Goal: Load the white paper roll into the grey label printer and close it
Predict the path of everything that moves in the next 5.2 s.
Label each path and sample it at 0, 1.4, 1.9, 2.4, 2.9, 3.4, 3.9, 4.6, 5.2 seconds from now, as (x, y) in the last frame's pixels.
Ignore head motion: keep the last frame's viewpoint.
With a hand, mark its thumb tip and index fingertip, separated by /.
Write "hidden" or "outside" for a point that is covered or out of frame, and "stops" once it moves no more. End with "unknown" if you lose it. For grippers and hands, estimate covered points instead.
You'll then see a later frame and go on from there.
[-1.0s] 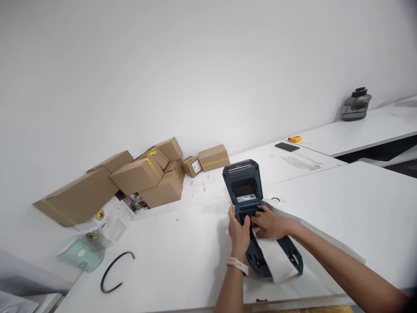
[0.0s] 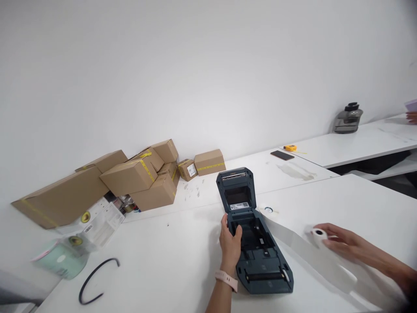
grey label printer: (253, 237) (253, 237) (253, 237) (253, 237) (253, 237) (248, 234) (255, 246) stops
large white paper roll: (268, 215) (276, 204) (246, 234) (247, 237) (245, 234) (248, 235) hidden hidden hidden
small white paper roll: (319, 237) (281, 229) stops
left hand: (238, 225)/(227, 215) (234, 225)/(227, 213) (232, 224)/(226, 213) (231, 225)/(227, 215) (232, 224)/(229, 215) (232, 225)/(230, 218) (234, 249)/(228, 239) (243, 261)/(234, 250) unknown
right hand: (313, 235)/(306, 230) (275, 210)/(266, 189) (251, 248)/(230, 224) (254, 254)/(231, 224) (240, 236)/(233, 225) (246, 168)/(238, 170) (282, 261)/(268, 256) (277, 261)/(275, 245) (278, 273)/(262, 257)

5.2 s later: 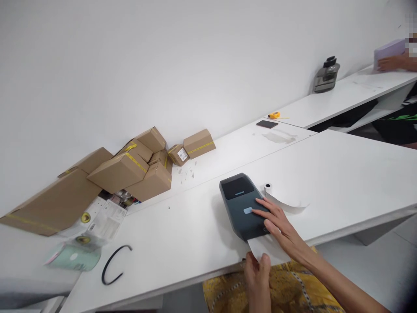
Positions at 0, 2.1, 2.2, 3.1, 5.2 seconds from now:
grey label printer: (245, 209) hidden hidden (243, 202) (242, 200)

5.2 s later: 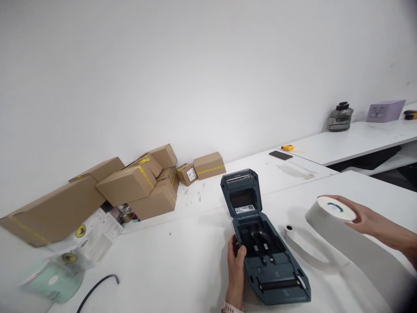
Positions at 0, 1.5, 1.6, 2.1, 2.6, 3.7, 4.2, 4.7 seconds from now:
grey label printer: (259, 241) (259, 241) (259, 241) (259, 241) (259, 241) (259, 241) (260, 246) (267, 251)
large white paper roll: (331, 217) (302, 223) stops
small white paper roll: (289, 231) (285, 243) (280, 244) (266, 232) (267, 277) (262, 248) stops
left hand: (243, 245)/(237, 234) (244, 250)/(236, 232) (244, 250)/(236, 232) (243, 250)/(236, 233) (243, 249)/(237, 233) (254, 249)/(240, 232) (270, 279)/(267, 264) outside
right hand: (333, 214)/(321, 200) (293, 243)/(281, 239) (287, 245)/(278, 242) (271, 221)/(266, 222) (263, 259)/(258, 271) (257, 246)/(260, 249) (252, 182)/(247, 175) (269, 209)/(263, 208)

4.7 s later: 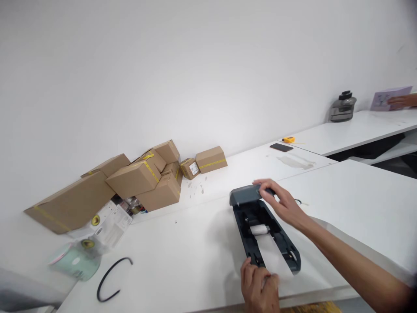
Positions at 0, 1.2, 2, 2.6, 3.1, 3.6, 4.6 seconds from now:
left hand: (265, 277)/(279, 281) (268, 273)/(262, 254) (276, 275)/(288, 304) (246, 259)/(240, 242) (240, 214)/(232, 205) (243, 216)/(235, 208) (241, 215)/(231, 204)
right hand: (263, 191)/(259, 192) (295, 265)/(276, 245) (285, 256)/(270, 241) (294, 250)/(282, 227) (260, 179)/(256, 167) (256, 195)/(251, 194) (258, 227)/(254, 229)

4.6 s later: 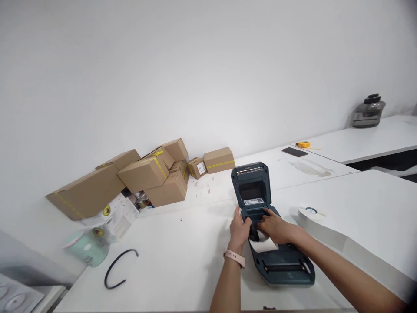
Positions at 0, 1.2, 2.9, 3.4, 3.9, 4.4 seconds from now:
grey label printer: (267, 230) (267, 230) (267, 230) (267, 232) (273, 235) (273, 239)
large white paper roll: (311, 216) (311, 216) (261, 228) (265, 229) hidden hidden
small white paper roll: (262, 238) (298, 235) stops
left hand: (250, 219)/(239, 207) (247, 219)/(242, 211) (247, 219)/(248, 216) (247, 248)/(239, 243) unknown
right hand: (266, 233)/(262, 235) (314, 236)/(306, 223) (261, 238)/(252, 221) (260, 164)/(254, 164) (296, 237)/(280, 229) (299, 263)/(285, 246)

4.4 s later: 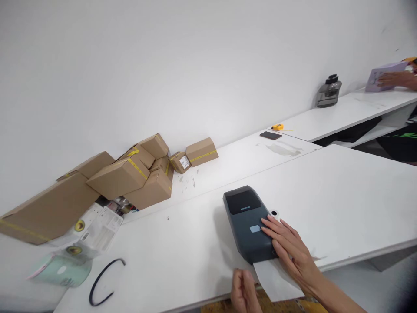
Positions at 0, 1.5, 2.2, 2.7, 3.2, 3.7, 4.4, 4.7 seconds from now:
right hand: (275, 242)/(262, 230) (274, 238)/(262, 231) (268, 200)/(252, 195) (255, 207)/(247, 195) (279, 226)/(266, 213) (276, 240)/(262, 228) (264, 236)/(255, 230) (278, 232)/(267, 217)

